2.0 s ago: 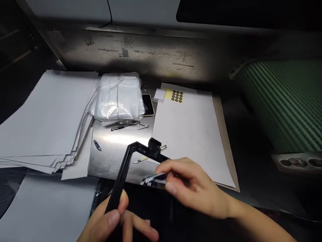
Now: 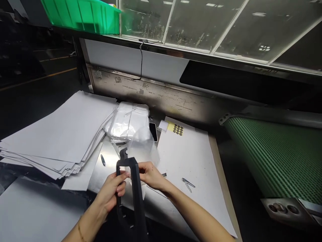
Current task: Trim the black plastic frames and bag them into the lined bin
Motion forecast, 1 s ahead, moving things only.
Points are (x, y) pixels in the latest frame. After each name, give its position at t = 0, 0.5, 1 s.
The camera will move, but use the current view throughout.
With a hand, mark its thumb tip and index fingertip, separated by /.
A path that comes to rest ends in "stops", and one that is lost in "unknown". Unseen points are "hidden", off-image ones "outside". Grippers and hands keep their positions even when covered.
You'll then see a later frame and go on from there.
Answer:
black plastic frame: (131, 198) (124, 183) (133, 208)
clear plastic bag: (142, 155) (137, 165) (136, 173)
left hand: (127, 171)/(127, 174) (118, 172)/(118, 174) (124, 176)/(117, 159)
right hand: (132, 175)/(136, 178) (147, 153)/(144, 158) (141, 148)/(140, 152)

